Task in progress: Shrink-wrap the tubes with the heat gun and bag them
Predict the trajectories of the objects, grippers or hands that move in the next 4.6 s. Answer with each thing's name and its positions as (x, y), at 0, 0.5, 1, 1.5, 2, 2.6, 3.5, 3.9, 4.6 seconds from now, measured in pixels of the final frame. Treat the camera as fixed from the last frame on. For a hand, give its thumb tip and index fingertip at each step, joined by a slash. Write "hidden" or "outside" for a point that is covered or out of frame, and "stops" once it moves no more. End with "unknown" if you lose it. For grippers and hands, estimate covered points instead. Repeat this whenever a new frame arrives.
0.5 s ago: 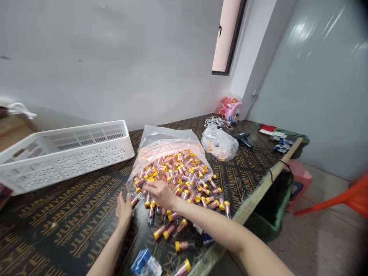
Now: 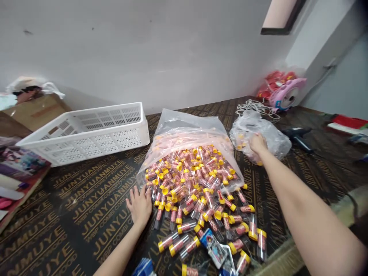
small translucent plastic bag of tubes: (260, 138) (283, 156) (290, 171) (288, 165) (292, 164) (277, 181) stops
clear tube with yellow cap: hidden hidden hidden hidden hidden (161, 254) (151, 249) outside outside
left hand: (148, 191)/(145, 186) (148, 191)/(144, 186) (148, 190)/(145, 186) (149, 191)/(145, 186) (148, 191)/(145, 186) (137, 219)/(139, 205) outside outside outside
right hand: (247, 137)/(246, 137) (267, 167)/(276, 174) (272, 203)/(266, 194) (239, 163)/(238, 156) (317, 186)/(310, 181) (173, 253)/(171, 241) (153, 251)/(149, 245) outside outside

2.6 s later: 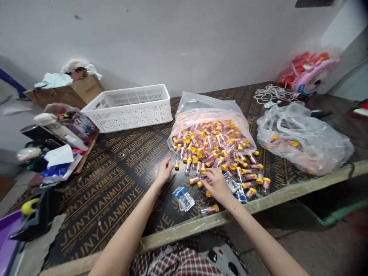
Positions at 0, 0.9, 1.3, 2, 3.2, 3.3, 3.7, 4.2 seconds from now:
clear tube with yellow cap: (195, 181) (190, 173) (194, 192) (176, 198) (172, 209) (172, 208) (151, 182) (151, 184)
blue printed shrink sleeve: hidden (174, 194) (164, 189) (163, 194) (165, 201) (165, 201) (150, 181) (152, 182)
left hand: (173, 166)/(173, 159) (180, 197)/(180, 197) (172, 189)/(170, 187) (167, 186)/(169, 190) (183, 202)/(186, 203) (182, 201)/(185, 202) (162, 180)/(153, 177) (181, 195)/(180, 198)
right hand: (204, 180)/(202, 175) (192, 175)/(189, 173) (200, 197)/(198, 188) (191, 209)/(184, 199) (187, 221)/(181, 189) (185, 220)/(180, 188) (201, 186)/(197, 181) (203, 187)/(199, 179)

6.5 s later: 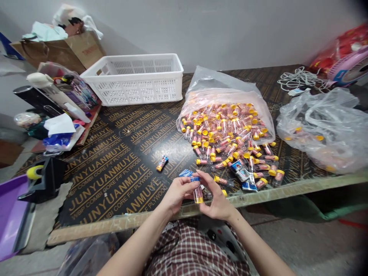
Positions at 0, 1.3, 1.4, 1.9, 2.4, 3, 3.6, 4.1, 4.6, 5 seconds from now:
stack of blue printed shrink sleeves: (240, 171) (241, 168) (241, 166) (189, 172) (192, 169) (192, 169) (201, 168) (203, 174) stops
clear tube with yellow cap: (197, 191) (154, 166) (154, 165) (158, 166) stops
blue printed shrink sleeve: (195, 183) (155, 163) (154, 162) (158, 164) stops
left hand: (200, 183)/(201, 185) (164, 159)/(155, 157) (166, 158)/(154, 156) (183, 182)/(181, 185) (190, 179)/(183, 179) (189, 179)/(183, 178) (192, 180)/(187, 170) (190, 179)/(182, 177) (187, 179)/(184, 181) (185, 177)/(185, 179)
right hand: (203, 202)/(198, 173) (244, 171)/(244, 161) (242, 169)/(242, 158) (194, 175)/(185, 164) (223, 168)/(218, 166) (199, 174)/(193, 161) (205, 173)/(205, 168) (207, 180)/(208, 174) (203, 179)/(206, 174) (203, 179)/(208, 172)

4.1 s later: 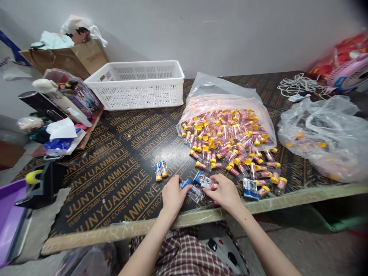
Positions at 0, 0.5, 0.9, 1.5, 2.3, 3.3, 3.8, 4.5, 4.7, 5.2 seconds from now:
clear tube with yellow cap: (213, 186) (210, 186) (212, 185) (209, 180) (192, 189) (194, 199) (151, 171) stops
clear tube with yellow cap: (201, 166) (201, 166) (201, 166) (201, 166) (201, 166) (201, 166) (201, 166) (209, 165) (213, 171) (204, 179)
blue printed shrink sleeve: (190, 188) (191, 189) (191, 189) (186, 178) (185, 182) (192, 192) (151, 168) stops
blue printed shrink sleeve: hidden hidden hidden hidden hidden hidden hidden (191, 186) (191, 185) (184, 172)
left hand: (190, 186)/(182, 183) (187, 186)/(184, 188) (185, 184)/(185, 185) (184, 173)/(181, 173) (187, 176)/(182, 173) (199, 192)/(200, 194) (159, 164)/(151, 163) (186, 182)/(185, 185) (186, 182)/(186, 184) (180, 167)/(177, 169)
right hand: (208, 187)/(209, 181) (203, 186)/(206, 180) (203, 186)/(208, 179) (213, 188)/(212, 179) (204, 198)/(195, 187) (201, 211)/(196, 180) (204, 170)/(202, 158) (208, 166)/(208, 154) (210, 173)/(211, 168) (211, 190)/(210, 181)

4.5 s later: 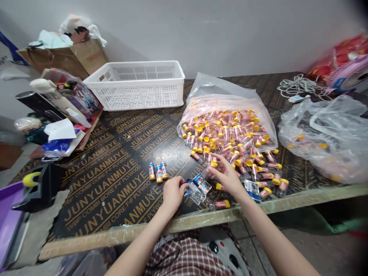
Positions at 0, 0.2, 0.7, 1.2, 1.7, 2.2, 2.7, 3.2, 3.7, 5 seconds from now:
clear tube with yellow cap: (211, 167) (214, 173) (206, 181) (195, 186) (195, 191) (199, 198) (196, 197) (146, 172) stops
blue printed shrink sleeve: (192, 188) (192, 186) (185, 174) (185, 176) (193, 185) (198, 191) (194, 192) (146, 169) stops
left hand: (188, 184)/(186, 187) (187, 184)/(187, 186) (181, 169)/(178, 170) (178, 168)/(176, 173) (197, 185)/(195, 182) (204, 191)/(202, 190) (199, 188)/(198, 190) (151, 167)/(145, 163) (149, 164)/(146, 164) (191, 187)/(189, 190)
right hand: (210, 168)/(209, 156) (212, 175)/(213, 170) (214, 192)/(212, 183) (204, 197)/(200, 188) (203, 199)/(203, 177) (205, 210)/(202, 180) (200, 208)/(200, 177) (163, 181)/(163, 169) (161, 178)/(161, 179) (212, 167)/(209, 152)

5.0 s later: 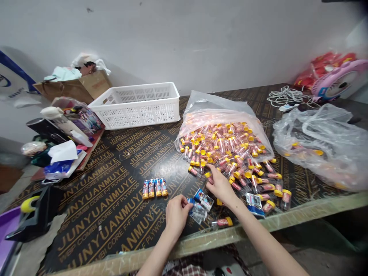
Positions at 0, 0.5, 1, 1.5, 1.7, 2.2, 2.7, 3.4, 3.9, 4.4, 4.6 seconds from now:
clear tube with yellow cap: (210, 179) (222, 190) (218, 200) (203, 197) (202, 198) (193, 201) (191, 205) (195, 217) (175, 202) (139, 191) (141, 190)
blue printed shrink sleeve: (195, 206) (195, 205) (195, 205) (183, 192) (182, 193) (181, 194) (184, 198) (193, 210) (174, 198) (139, 189) (141, 188)
left hand: (190, 204)/(188, 207) (190, 203)/(187, 207) (190, 201)/(185, 203) (181, 188)/(179, 189) (177, 186)/(177, 190) (175, 186)/(175, 190) (187, 195)/(181, 190) (198, 208)/(199, 209) (177, 194)/(175, 199) (144, 179)/(139, 186) (183, 198)/(177, 202)
right hand: (211, 182)/(206, 165) (217, 194)/(217, 186) (214, 197)/(214, 195) (212, 207)/(209, 199) (210, 211)/(206, 201) (204, 216)/(198, 206) (204, 216)/(195, 205) (202, 229)/(196, 196) (200, 212)/(199, 183) (219, 185)/(214, 181) (215, 190)/(212, 182)

